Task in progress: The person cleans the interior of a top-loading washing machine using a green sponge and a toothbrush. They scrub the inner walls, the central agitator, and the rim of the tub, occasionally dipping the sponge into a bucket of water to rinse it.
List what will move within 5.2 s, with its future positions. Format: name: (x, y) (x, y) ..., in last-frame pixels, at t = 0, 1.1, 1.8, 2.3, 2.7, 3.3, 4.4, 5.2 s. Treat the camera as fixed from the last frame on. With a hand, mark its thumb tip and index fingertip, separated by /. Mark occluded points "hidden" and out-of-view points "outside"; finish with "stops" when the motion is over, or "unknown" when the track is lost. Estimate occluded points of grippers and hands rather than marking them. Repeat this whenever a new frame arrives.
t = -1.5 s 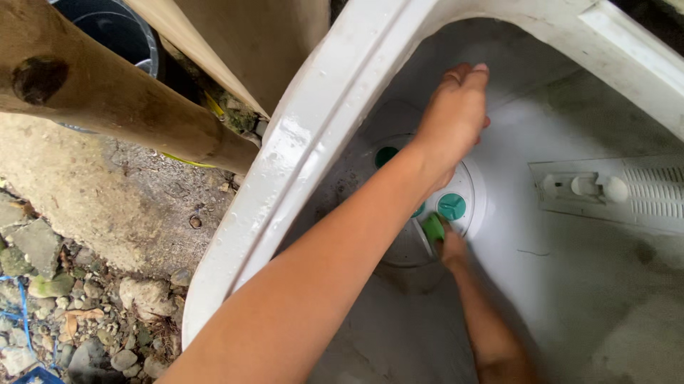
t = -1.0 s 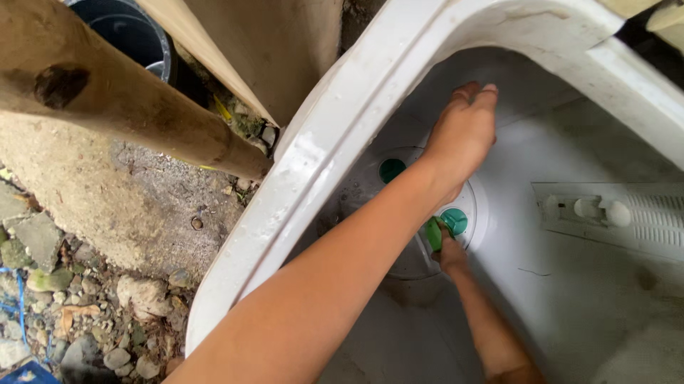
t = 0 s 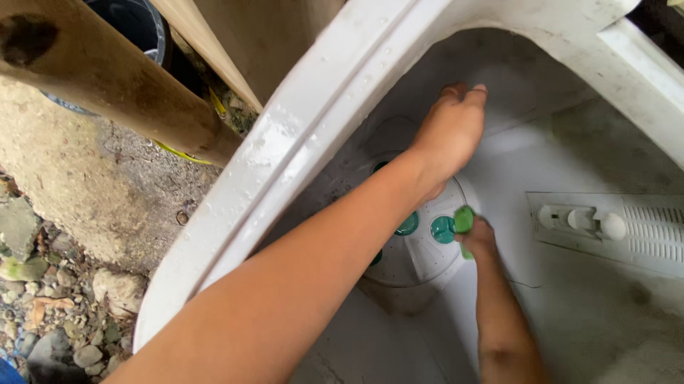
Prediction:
green scrub brush: (464, 227) (469, 206) (492, 228) (463, 264) (542, 223) (539, 218) (511, 230) (483, 219)
left hand: (480, 86)/(461, 84) (492, 94)/(470, 93) (443, 100)/(445, 94) (470, 98)/(467, 92) (493, 112)/(492, 108) (501, 101)/(506, 100) (479, 87)/(483, 91) (467, 89)/(473, 90)
right hand: (455, 238)/(470, 217) (469, 231)/(471, 219) (485, 249)/(482, 231) (452, 271)/(458, 266) (505, 234)/(504, 227) (521, 236)/(531, 191) (486, 230)/(538, 213) (466, 224)/(482, 205)

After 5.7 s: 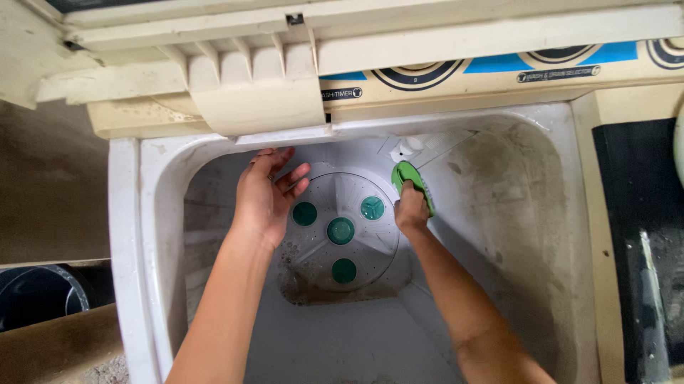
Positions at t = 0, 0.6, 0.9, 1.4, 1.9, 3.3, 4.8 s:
green scrub brush: (413, 187) (426, 160) (436, 140) (465, 164) (530, 198) (501, 266) (496, 213)
left hand: (272, 156)/(278, 148) (276, 150)/(284, 140) (278, 146)/(286, 134) (281, 143)/(288, 131) (281, 147)/(284, 131) (293, 136)/(299, 120) (497, 181)/(469, 187)
right hand: (402, 200)/(406, 190) (395, 133)/(380, 119) (426, 158)/(418, 128) (449, 183)/(453, 157) (483, 225)/(474, 199) (482, 267)/(468, 254) outside/(682, 246)

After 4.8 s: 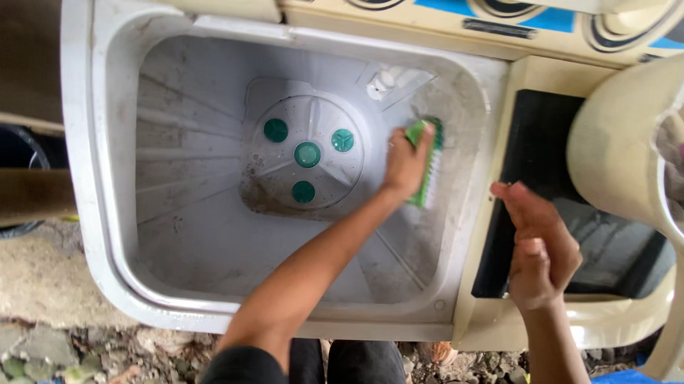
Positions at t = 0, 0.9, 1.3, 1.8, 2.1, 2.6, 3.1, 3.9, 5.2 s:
green scrub brush: (424, 160) (430, 150) (440, 155) (429, 201) (447, 153) (445, 184) (429, 230) (473, 173) (431, 219)
left hand: (428, 128)/(408, 134) (444, 134)/(420, 126) (452, 142)/(431, 123) (442, 183)/(419, 180) (452, 123)/(441, 138) (458, 153)/(452, 177) (448, 199)/(449, 195) (492, 153)/(483, 145) (453, 187)/(429, 197)
right hand: (540, 238)/(527, 186) (587, 211)/(539, 174) (584, 210)/(537, 176) (582, 204)/(538, 174) (583, 203)/(537, 177) (576, 201)/(531, 177) (577, 198)/(532, 174) (567, 196)/(529, 171) (560, 206)/(523, 181)

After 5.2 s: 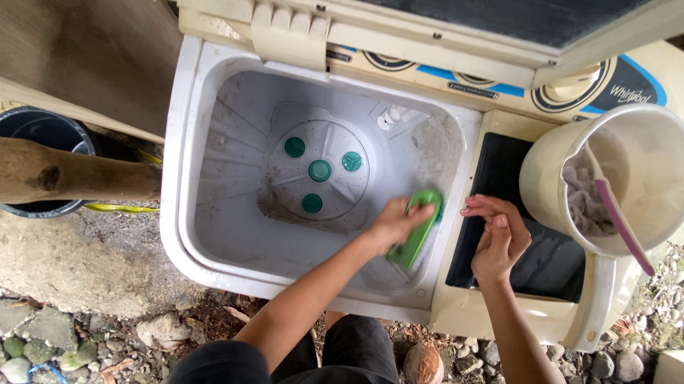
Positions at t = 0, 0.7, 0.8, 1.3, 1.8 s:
green scrub brush: (417, 228) (428, 150) (431, 167) (426, 152) (431, 155)
left hand: (435, 203)/(417, 211) (431, 121)/(422, 141) (449, 143)/(429, 156) (432, 120)/(417, 138) (443, 125)/(439, 138)

